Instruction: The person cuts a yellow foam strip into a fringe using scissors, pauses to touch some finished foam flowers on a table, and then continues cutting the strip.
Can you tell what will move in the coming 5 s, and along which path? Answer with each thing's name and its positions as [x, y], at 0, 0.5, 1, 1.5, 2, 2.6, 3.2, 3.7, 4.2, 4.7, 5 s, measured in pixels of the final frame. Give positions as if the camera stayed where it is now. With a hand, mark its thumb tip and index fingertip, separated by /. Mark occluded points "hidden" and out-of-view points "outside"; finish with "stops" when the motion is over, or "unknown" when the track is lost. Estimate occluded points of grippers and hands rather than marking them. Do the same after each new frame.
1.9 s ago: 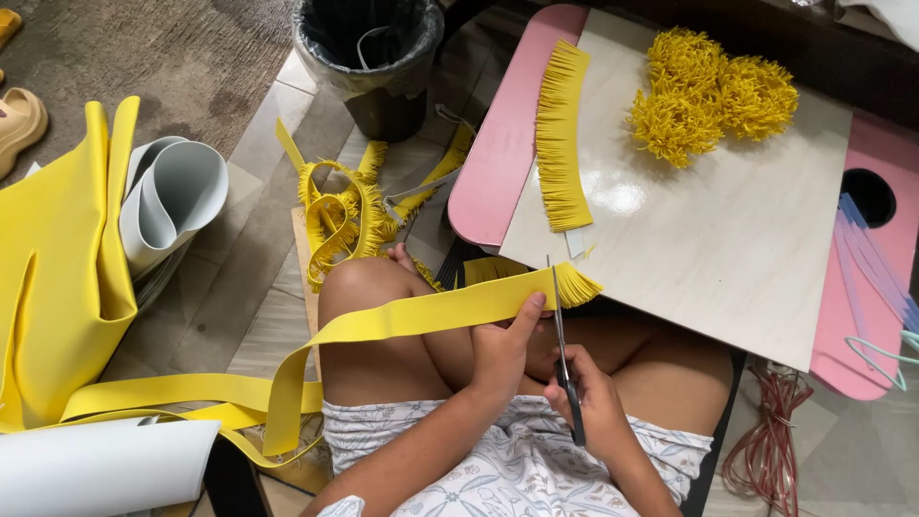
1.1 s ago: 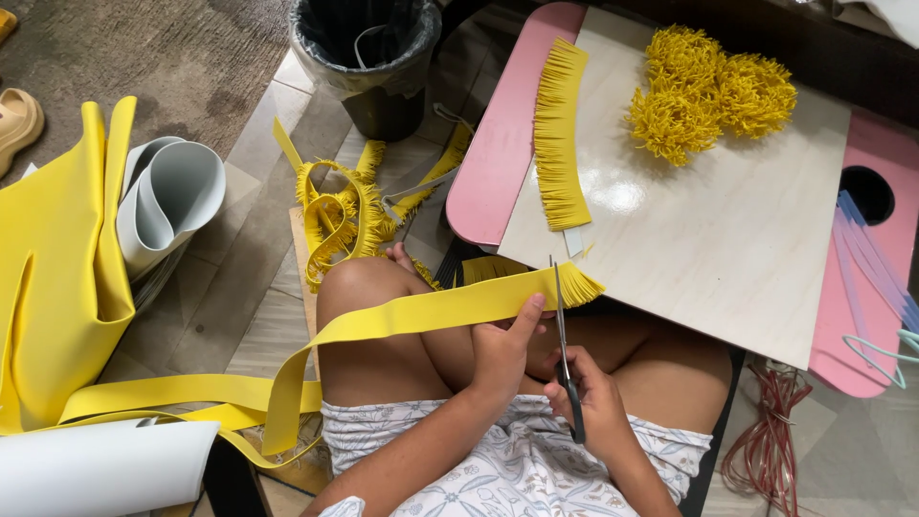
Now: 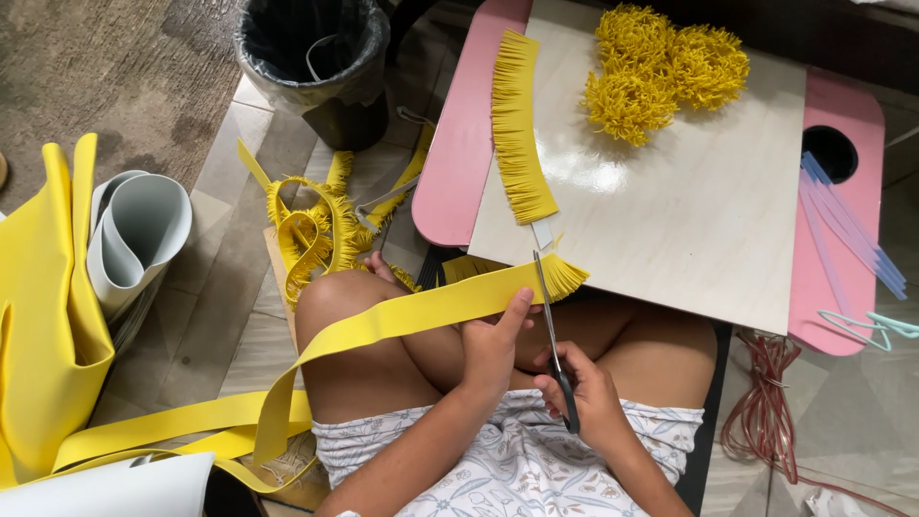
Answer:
black-handled scissors: [554, 352] [552, 349] [555, 348] [562, 345] [586, 245] [583, 290] [580, 299] [568, 306] stops
long yellow foam strip, partly fringed: [445, 304] [437, 307] [437, 303] [442, 300] [464, 190] [471, 257] [471, 262] [459, 258] stops
left hand: [527, 293]/[520, 283] [523, 293]/[517, 282] [524, 289]/[519, 277] [532, 286]/[528, 275] [561, 176]/[549, 163] [557, 262]/[551, 250] [554, 260]/[548, 250] [548, 253]/[541, 240] stops
right hand: [535, 376]/[540, 367] [532, 377]/[539, 361] [538, 378]/[542, 361] [542, 372]/[548, 364] [558, 276]/[564, 266] [556, 312]/[554, 291] [559, 328]/[554, 300] [545, 335]/[547, 319] stops

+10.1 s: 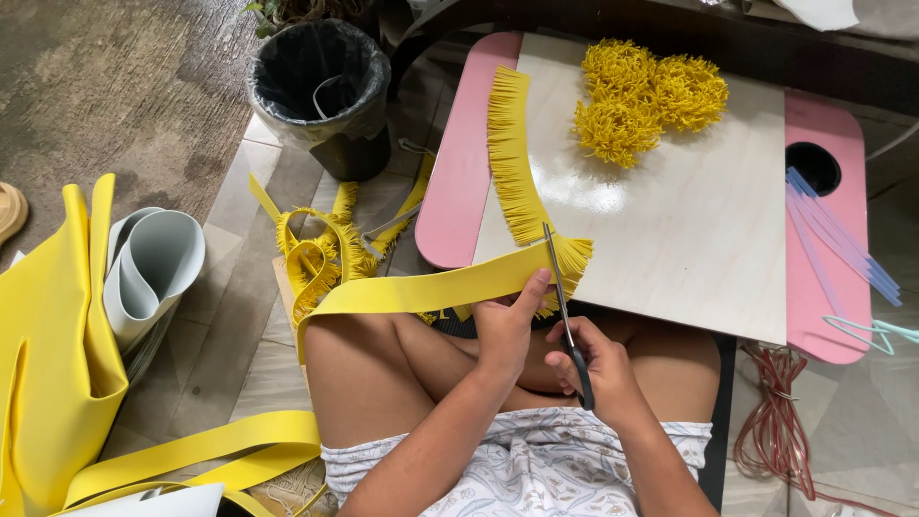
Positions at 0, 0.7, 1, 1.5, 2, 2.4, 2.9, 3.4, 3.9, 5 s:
left hand: [544, 272]/[533, 276] [537, 273]/[528, 272] [539, 273]/[527, 271] [543, 274]/[536, 269] [546, 274]/[545, 272] [543, 274]/[537, 275] [549, 277]/[542, 277] [538, 274]/[526, 259] [538, 275]/[527, 260] [541, 276]/[534, 267]

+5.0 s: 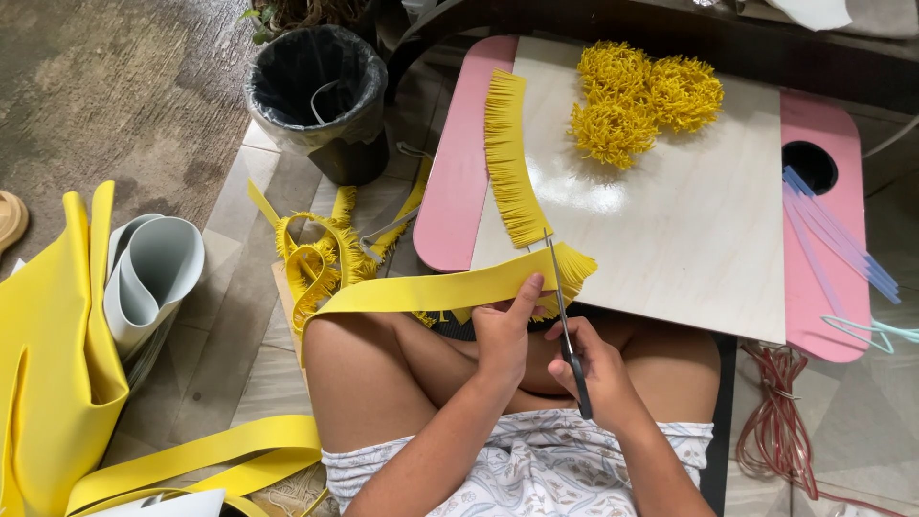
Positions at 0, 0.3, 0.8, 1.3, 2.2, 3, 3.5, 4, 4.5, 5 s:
long yellow foam strip, partly fringed: [464, 290] [464, 289] [464, 291] [465, 291] [465, 291] [465, 292] [465, 290] [462, 291] [472, 303] [484, 306]
left hand: [539, 279]/[532, 269] [536, 277]/[530, 271] [538, 278]/[533, 277] [540, 279]/[534, 273] [541, 280]/[537, 287] [544, 281]/[536, 273] [544, 281]/[538, 287] [537, 280]/[531, 303] [553, 297]/[551, 308] [561, 297]/[553, 297]

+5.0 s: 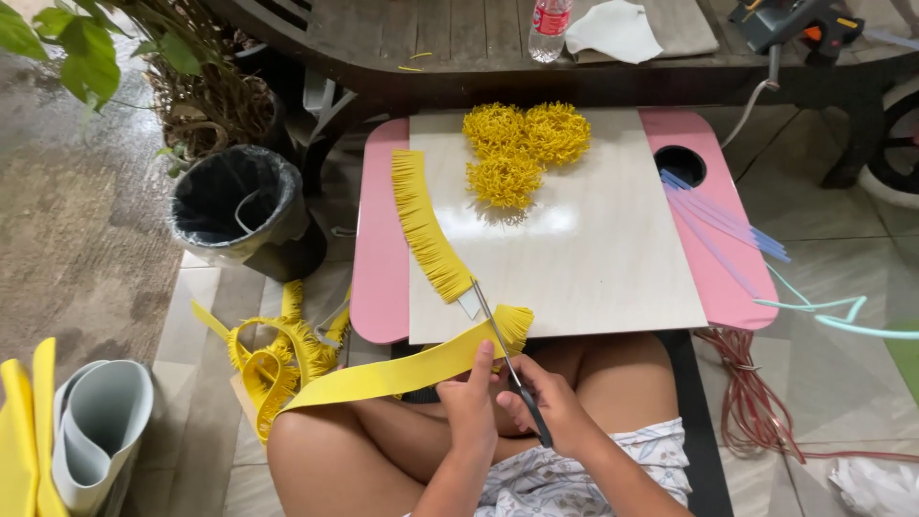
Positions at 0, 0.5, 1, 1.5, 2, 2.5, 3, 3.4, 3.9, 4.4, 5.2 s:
black-handled scissors: [511, 371] [525, 362] [493, 432] [493, 428] [471, 430] [490, 417] [488, 415] [496, 415] [522, 421] [503, 425] [498, 423]
long yellow foam strip, partly fringed: [419, 371] [439, 352] [444, 440] [455, 431] [443, 440] [468, 404] [451, 425] [455, 420] [499, 370] [450, 429] [445, 437]
yellow foam flower: [504, 181] [504, 181] [504, 181] [526, 174] [553, 231] [578, 225] stops
yellow foam flower: [494, 129] [494, 129] [494, 129] [494, 129] [494, 129] [507, 125] [503, 204] [491, 216] stops
yellow foam flower: [557, 134] [557, 134] [557, 134] [557, 134] [557, 134] [557, 134] [557, 134] [557, 134] [573, 135] [640, 256] [555, 201]
left hand: [486, 343]/[483, 344] [487, 381]/[491, 409] [488, 180]/[482, 174] [537, 196]/[528, 153] [564, 244]/[553, 190] [522, 145]/[507, 126] [526, 222]/[509, 204] [579, 156]/[566, 128] [579, 158]/[575, 124] [620, 285]/[652, 253] [583, 276]/[566, 196]
right hand: [497, 395]/[497, 381] [511, 385]/[512, 379] [492, 459]/[490, 456] [493, 451]/[496, 450] [485, 465]/[483, 454] [491, 435]/[494, 438] [491, 436]/[494, 440] [497, 435]/[496, 438] [508, 428]/[500, 433] [496, 439]/[494, 440] [493, 438]/[496, 443]

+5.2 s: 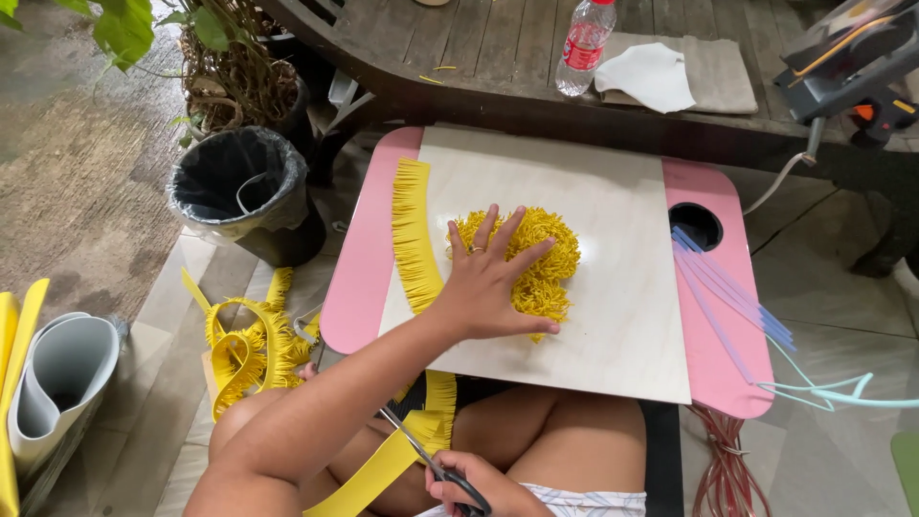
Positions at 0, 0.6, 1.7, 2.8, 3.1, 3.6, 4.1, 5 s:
black-handled scissors: [437, 468] [434, 471] [440, 474] [472, 481] [483, 474] [486, 472] [467, 468] [456, 477]
long yellow foam strip, partly fringed: [376, 472] [372, 474] [375, 473] [414, 448] [341, 464] [347, 452] [328, 452] [324, 443]
yellow foam flower: [538, 299] [526, 306] [531, 320] [489, 335] stops
yellow foam flower: [544, 244] [556, 251] [557, 251] [528, 266] stops
left hand: [555, 331]/[554, 242] [528, 342]/[543, 274] [569, 309]/[575, 249] [492, 422]/[507, 307] outside outside/[446, 419] [425, 434]/[431, 420] [419, 414]/[419, 399]
right hand: [426, 485]/[431, 489] [424, 487]/[427, 489] [424, 486]/[429, 489] [454, 490]/[460, 491] [457, 497]/[464, 488] [458, 500]/[468, 479] [440, 487]/[447, 461] outside/[442, 479]

